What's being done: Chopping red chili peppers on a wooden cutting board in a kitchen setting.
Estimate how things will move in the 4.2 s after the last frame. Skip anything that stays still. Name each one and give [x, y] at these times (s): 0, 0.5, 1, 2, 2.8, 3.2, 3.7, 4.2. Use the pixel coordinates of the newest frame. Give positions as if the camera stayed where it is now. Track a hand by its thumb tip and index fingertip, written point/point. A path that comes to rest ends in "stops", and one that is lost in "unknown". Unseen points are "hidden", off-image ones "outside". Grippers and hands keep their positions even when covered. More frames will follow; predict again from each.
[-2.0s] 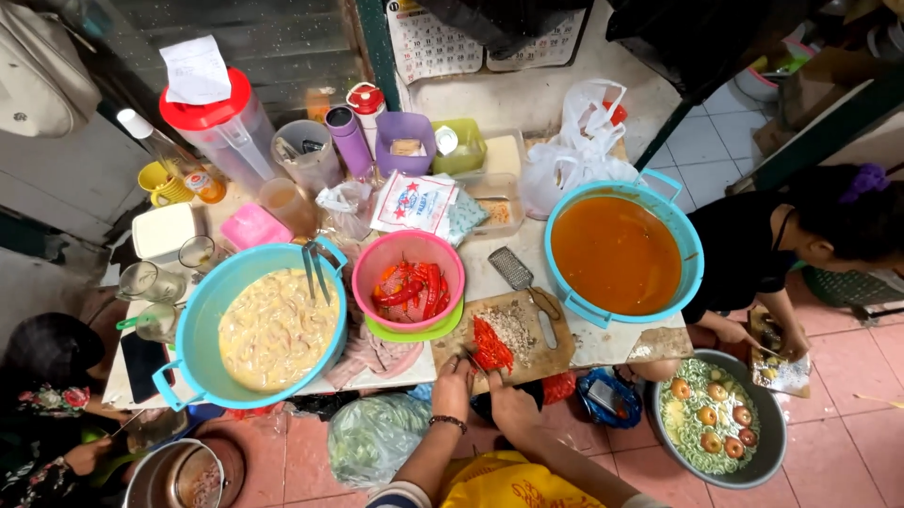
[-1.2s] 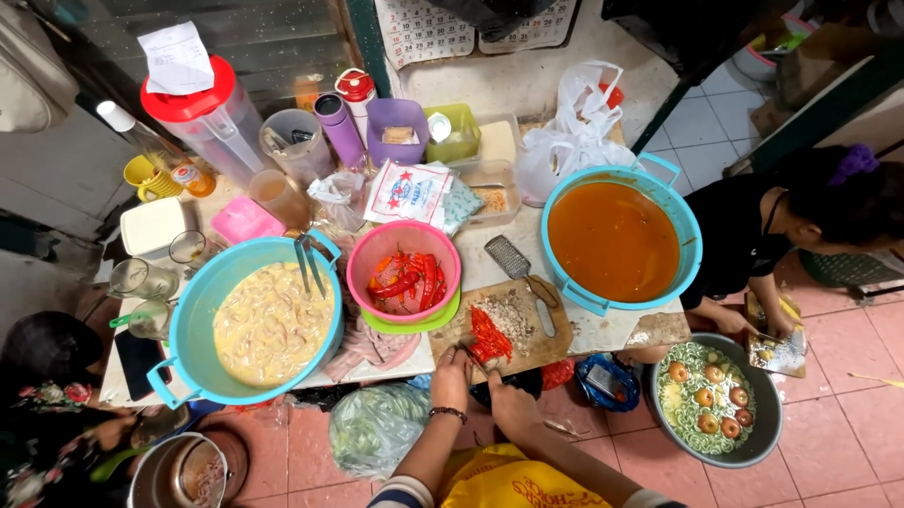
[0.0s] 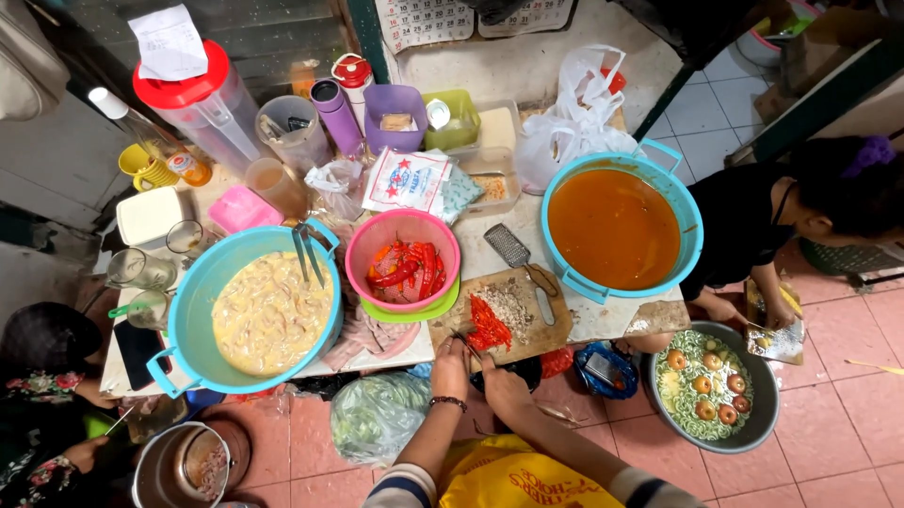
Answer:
right hand: [492, 377]/[492, 364] [500, 360]/[505, 357] [505, 376]/[507, 357] [494, 372]/[494, 355] [501, 377]/[502, 364] [505, 375]/[507, 356] [493, 369]/[496, 362] [507, 383]/[508, 364]

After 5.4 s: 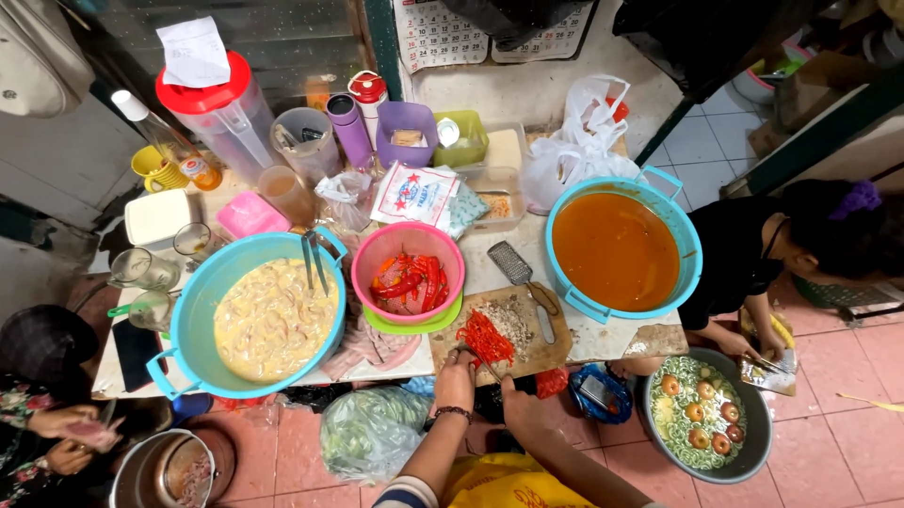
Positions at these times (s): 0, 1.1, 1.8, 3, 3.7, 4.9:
right hand: [509, 399]/[510, 389] [504, 396]/[505, 379] [500, 386]/[503, 375] [494, 385]/[497, 379] [496, 385]/[498, 377] [509, 393]/[513, 380]

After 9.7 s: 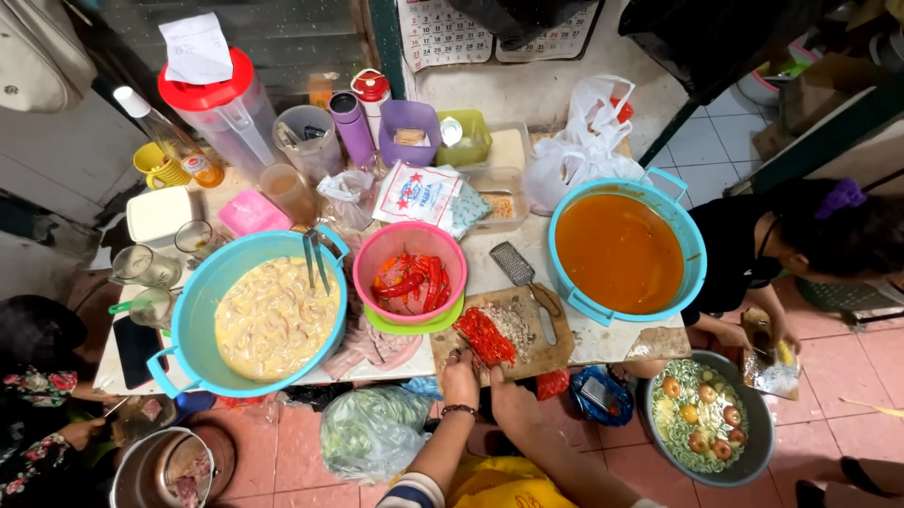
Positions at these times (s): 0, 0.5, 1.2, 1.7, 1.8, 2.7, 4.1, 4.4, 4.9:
left hand: [468, 357]/[472, 355] [469, 364]/[469, 359] [471, 367]/[470, 361] [469, 367]/[469, 365] [470, 368]/[471, 367] [468, 367]/[468, 368] [447, 372]/[437, 353] [400, 287]/[404, 273] [399, 262]/[405, 242]
right hand: [499, 390]/[502, 379] [497, 385]/[499, 375] [500, 402]/[502, 384] [497, 401]/[499, 386] [488, 387]/[491, 383] [488, 387]/[492, 380] [514, 374]/[517, 366] [512, 379]/[517, 362] [510, 391]/[517, 385]

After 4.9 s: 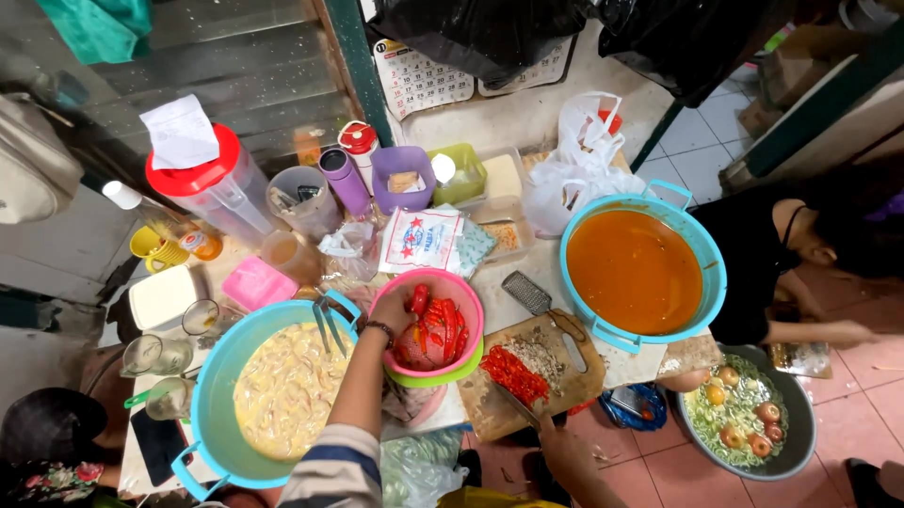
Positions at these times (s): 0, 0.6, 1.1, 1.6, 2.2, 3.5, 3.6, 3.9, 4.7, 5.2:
long red chili pepper: [420, 299] [486, 405] [494, 407] [496, 405] [501, 412] [508, 418] [505, 420] stops
left hand: [409, 317]/[411, 295] [480, 427]/[482, 392] [497, 417]/[490, 402] [493, 410]/[496, 398] [495, 419]/[497, 408] [504, 426]/[503, 414] [502, 427]/[502, 416] stops
right hand: [543, 436]/[550, 428] [545, 432]/[548, 413] [537, 439]/[537, 423] [542, 444]/[541, 419] [536, 440]/[535, 424] [551, 443]/[549, 425] [554, 443]/[562, 440] [545, 450]/[549, 446] [535, 449]/[543, 444] [534, 452]/[545, 445]

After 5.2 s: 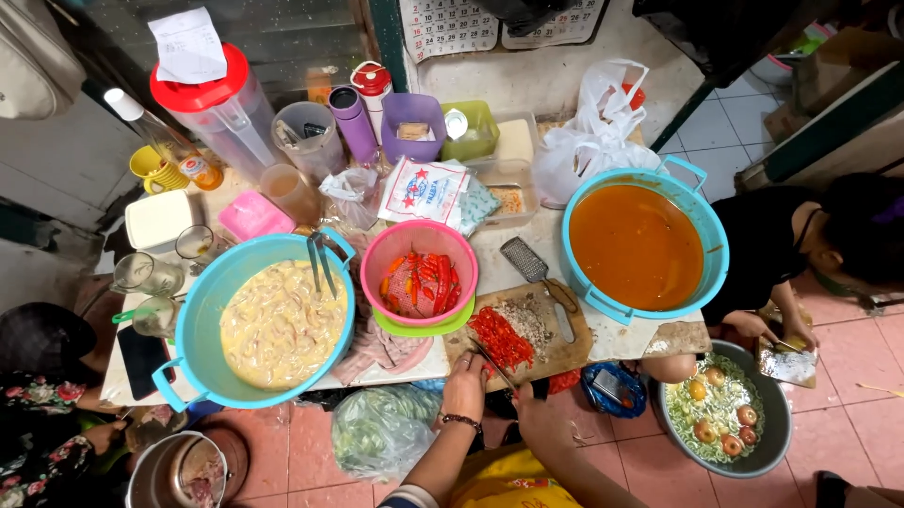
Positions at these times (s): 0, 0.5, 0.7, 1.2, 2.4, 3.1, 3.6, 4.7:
right hand: [516, 404]/[528, 398] [518, 407]/[526, 402] [507, 402]/[521, 391] [507, 392]/[524, 376] [508, 398]/[521, 385] [515, 407]/[531, 403] [521, 409]/[538, 406] [500, 393]/[513, 390]

